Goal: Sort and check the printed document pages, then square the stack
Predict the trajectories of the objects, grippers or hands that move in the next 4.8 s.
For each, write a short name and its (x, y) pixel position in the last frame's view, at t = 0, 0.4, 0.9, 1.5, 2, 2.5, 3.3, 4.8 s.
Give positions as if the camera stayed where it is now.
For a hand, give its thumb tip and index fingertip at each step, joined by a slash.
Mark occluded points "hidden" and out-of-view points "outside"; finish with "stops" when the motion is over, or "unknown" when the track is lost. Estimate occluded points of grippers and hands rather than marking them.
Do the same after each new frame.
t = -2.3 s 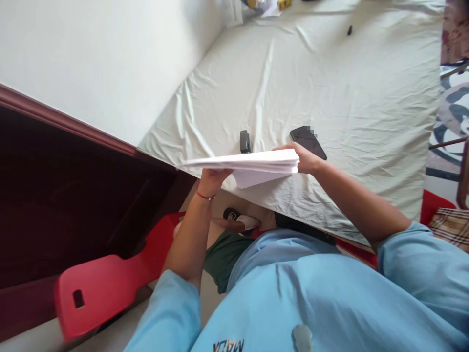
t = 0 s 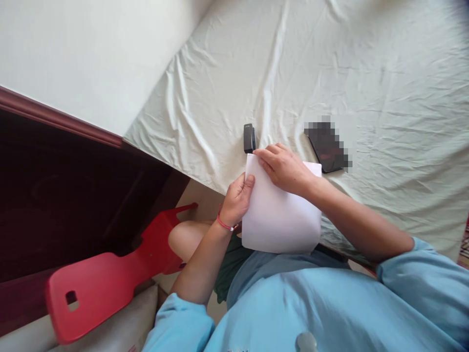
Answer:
stack of white printed pages: (281, 205) (285, 206) (282, 206) (280, 197) (277, 200) (279, 202) (271, 208) (284, 204)
left hand: (254, 175)/(260, 175) (254, 174)/(260, 183) (250, 173)/(254, 177) (250, 173)/(252, 178) (251, 174)/(253, 178) (249, 177)/(250, 184) (237, 201)/(238, 204) (266, 238)/(270, 245)
right hand: (260, 160)/(255, 160) (260, 158)/(261, 167) (260, 155)/(260, 162) (261, 146)/(262, 152) (260, 154)/(241, 149) (263, 156)/(249, 142) (285, 185)/(283, 181) (304, 171)/(307, 175)

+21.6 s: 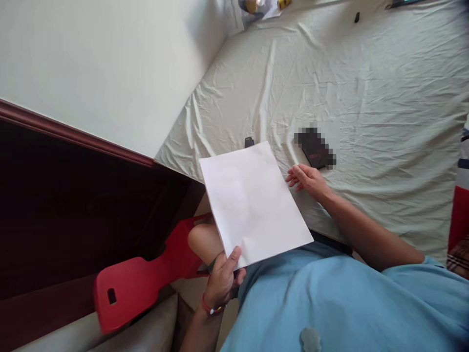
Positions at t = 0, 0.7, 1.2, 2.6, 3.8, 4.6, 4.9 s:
stack of white printed pages: (254, 203) (269, 190) (265, 189) (279, 201) (289, 206) stops
left hand: (243, 246)/(246, 253) (239, 208)/(244, 208) (246, 193)/(247, 190) (253, 193)/(259, 196) (263, 188)/(269, 192) (267, 189)/(271, 195) (263, 187)/(268, 193)
right hand: (293, 166)/(288, 176) (279, 193)/(281, 193) (282, 182)/(281, 187) (290, 169)/(289, 160) (258, 165)/(261, 169) stops

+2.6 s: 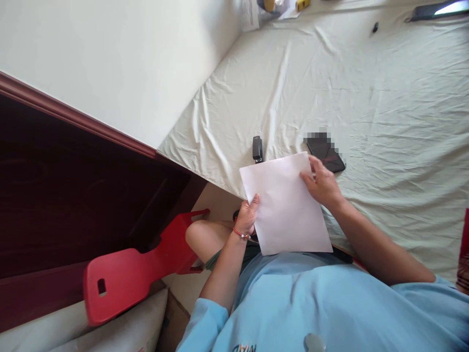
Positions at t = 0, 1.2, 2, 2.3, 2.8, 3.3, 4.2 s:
stack of white printed pages: (286, 204) (294, 210) (298, 210) (297, 211) (289, 200) (289, 195) (287, 196)
left hand: (260, 194)/(264, 197) (269, 189)/(275, 194) (274, 191)/(277, 197) (271, 188)/(273, 195) (262, 190)/(262, 195) (261, 187)/(262, 191) (263, 186)/(263, 192)
right hand: (300, 172)/(299, 163) (266, 166)/(268, 170) (269, 165)/(273, 171) (267, 166)/(269, 170) (265, 159)/(265, 162) (265, 156)/(254, 146) (266, 159)/(254, 153)

